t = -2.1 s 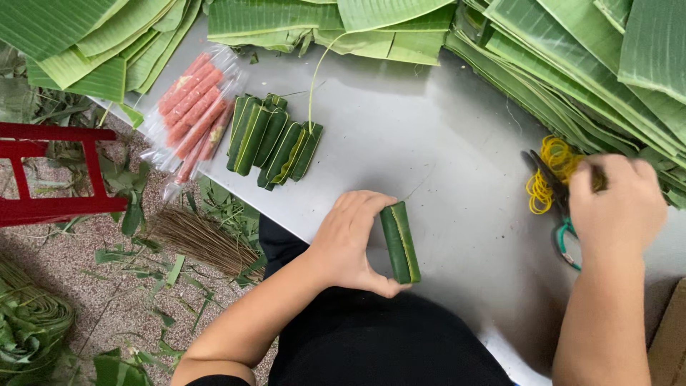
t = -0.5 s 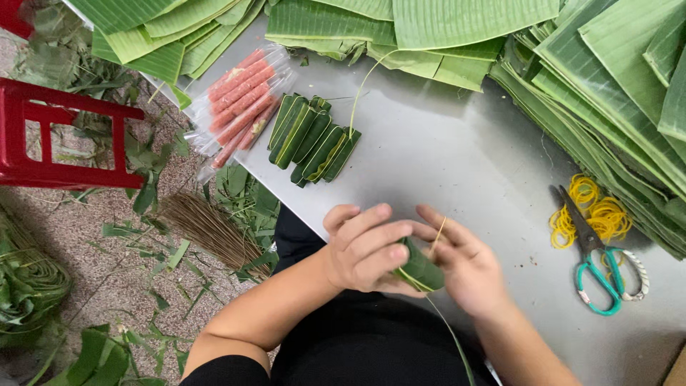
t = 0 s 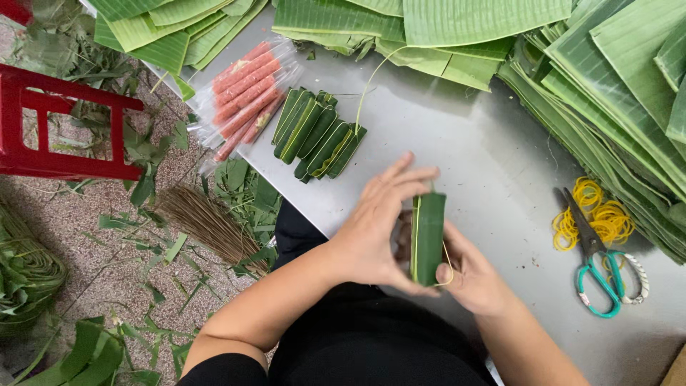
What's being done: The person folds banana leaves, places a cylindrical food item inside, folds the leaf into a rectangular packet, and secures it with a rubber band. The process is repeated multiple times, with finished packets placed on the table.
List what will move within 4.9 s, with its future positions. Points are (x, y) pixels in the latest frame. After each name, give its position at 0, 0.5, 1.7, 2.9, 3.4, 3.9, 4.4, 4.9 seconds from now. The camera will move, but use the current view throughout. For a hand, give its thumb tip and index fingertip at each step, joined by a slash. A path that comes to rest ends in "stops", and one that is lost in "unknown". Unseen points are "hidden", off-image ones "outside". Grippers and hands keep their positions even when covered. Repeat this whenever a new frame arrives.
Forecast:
folded banana leaf packet: (428, 238) (342, 190) (390, 137) (390, 137) hidden hidden hidden hidden
layered bunch of banana leaf sheets: (652, 70) (652, 70) (683, 71) (556, 118) (508, 142) (486, 149) (463, 135) (457, 158)
left hand: (432, 289)/(426, 187) (342, 232)/(348, 145) (386, 207)/(400, 178) (448, 180)/(459, 148) (420, 183)/(425, 172) (405, 186)/(408, 172) (381, 191)/(388, 177) (358, 140)/(386, 140)
right hand: (444, 274)/(423, 217) (394, 191)/(377, 189) outside outside (630, 215)/(631, 189) (597, 215)/(602, 204) (678, 139)/(682, 134) (463, 272)/(446, 246)

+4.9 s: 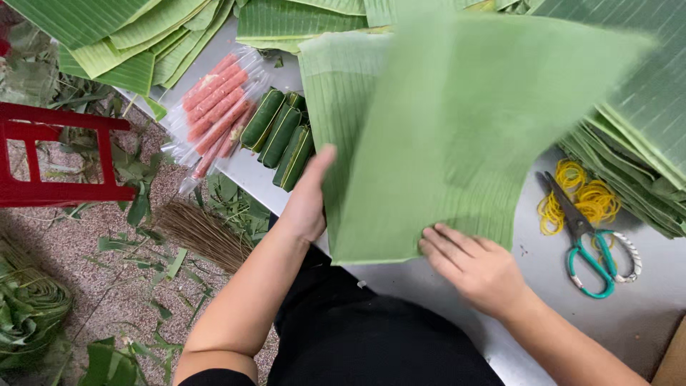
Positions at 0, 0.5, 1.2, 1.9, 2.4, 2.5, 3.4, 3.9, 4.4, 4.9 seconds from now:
layered bunch of banana leaf sheets: (418, 155) (411, 150) (419, 159) (418, 164) (418, 174) (418, 174) (420, 173) (418, 165) (417, 165) (417, 174)
left hand: (327, 147)/(358, 143) (340, 182)/(347, 165) (355, 205)/(357, 187) (347, 198)/(356, 185) (344, 192)/(355, 178) (347, 193)/(354, 179) (324, 183)/(349, 173) (348, 196)/(346, 174) (340, 191)/(343, 172) (343, 190)/(343, 170)
right hand: (446, 266)/(426, 242) (507, 181)/(503, 174) (615, 136)/(630, 123) unknown

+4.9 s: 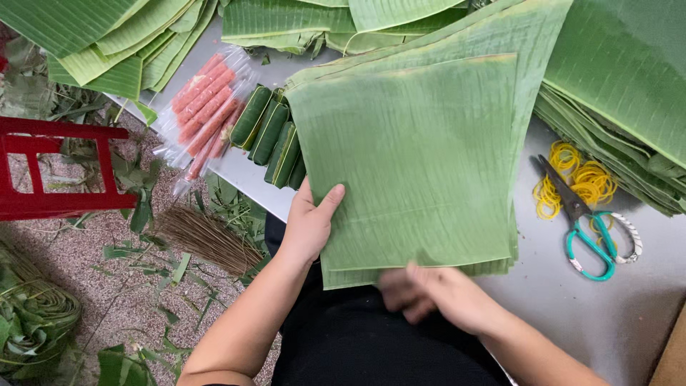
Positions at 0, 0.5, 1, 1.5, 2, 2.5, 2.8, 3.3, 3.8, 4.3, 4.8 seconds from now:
layered bunch of banana leaf sheets: (413, 166) (434, 140) (447, 99) (465, 110) (471, 117) (460, 118) (431, 126) (420, 134) (412, 136) (464, 139) (441, 147)
left hand: (338, 186)/(338, 166) (339, 198)/(340, 181) (350, 177)/(347, 160) (364, 169)/(364, 143) (414, 179)/(399, 147) (389, 171)/(380, 147) (367, 179)/(357, 155) (368, 180)/(371, 176) (363, 202)/(368, 188) (220, 135)/(212, 111) (403, 154)/(380, 106)
right hand: (412, 280)/(397, 287) (526, 168)/(538, 123) (493, 161)/(500, 141) (505, 170)/(498, 152) (459, 186)/(466, 152) (475, 181)/(479, 143) (448, 176)/(513, 108) (406, 192)/(430, 125) (403, 198)/(408, 148) (403, 191)/(413, 145) (502, 156)/(530, 120)

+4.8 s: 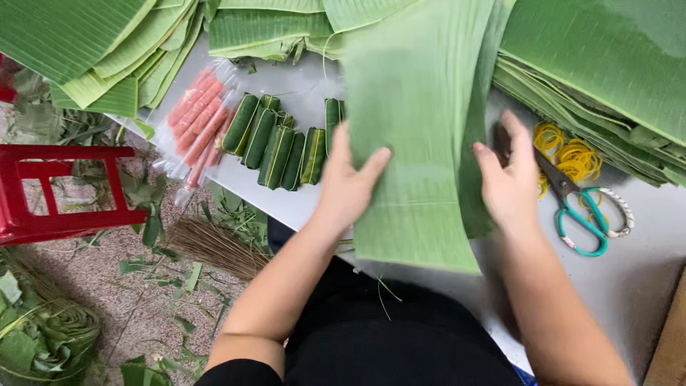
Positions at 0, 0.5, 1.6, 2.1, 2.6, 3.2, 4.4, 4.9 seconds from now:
layered bunch of banana leaf sheets: (418, 139) (432, 127) (165, 125) (136, 211) (109, 291) (334, 182) (387, 128) (477, 118)
torn banana leaf strips: hidden hidden (558, 245) (435, 243) (243, 200) hidden hidden hidden
left hand: (380, 146)/(356, 102) (400, 165)/(343, 116) (101, 160)/(121, 112) unknown
right hand: (479, 146)/(504, 111) (453, 166)/(447, 148) (586, 236)/(554, 251) (336, 262)/(334, 255) (239, 244)/(249, 217) (401, 138)/(355, 118) (414, 195)/(406, 170) (442, 168)/(446, 140)

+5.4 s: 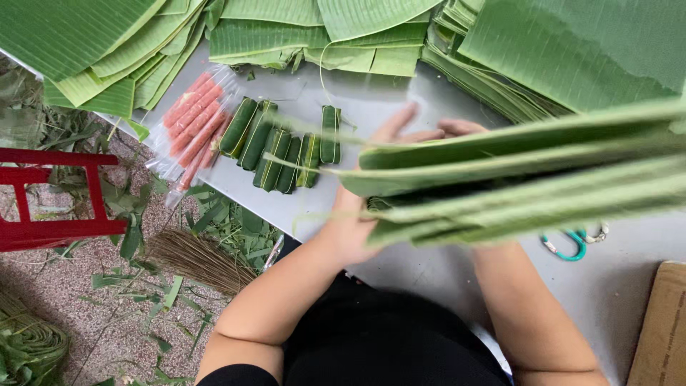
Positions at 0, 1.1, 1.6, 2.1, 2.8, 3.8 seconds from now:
teal-handled scissors: (565, 234) (565, 234) (565, 234) (565, 234) (565, 234) (585, 192)
layered bunch of banana leaf sheets: (504, 177) (283, 106) (304, 153) (319, 132) (331, 148) (370, 218)
left hand: (421, 218)/(405, 134) (271, 123)/(276, 99) (190, 178)/(196, 114) (172, 207)/(212, 100) (319, 159)/(318, 119) (380, 184)/(378, 168)
right hand: (476, 162)/(454, 139) (439, 187)/(441, 165) (479, 221)/(485, 195) (466, 213)/(476, 195) (460, 250)/(474, 211) (583, 220)/(610, 203)

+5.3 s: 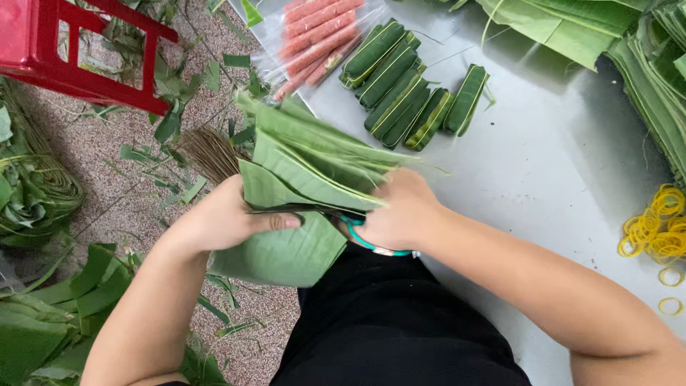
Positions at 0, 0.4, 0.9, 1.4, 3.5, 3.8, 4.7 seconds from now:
teal-handled scissors: (348, 222) (312, 207) (297, 200) (402, 223) hidden (621, 227) (621, 227)
layered bunch of banana leaf sheets: (295, 220) (269, 216) (256, 216) (242, 200) (525, 201) stops
pale green banana leaf sheet: hidden hidden hidden hidden outside (569, 6) (612, 140)
left hand: (288, 221)/(294, 186) (273, 214)/(280, 175) (261, 205)/(273, 175) (242, 176)/(249, 165) (505, 180)/(526, 157) (476, 132)/(474, 78) (473, 153)/(486, 157)
right hand: (343, 219)/(340, 196) (310, 211)/(324, 192) (298, 205)/(323, 197) (385, 241)/(406, 227) (591, 10)/outside unknown

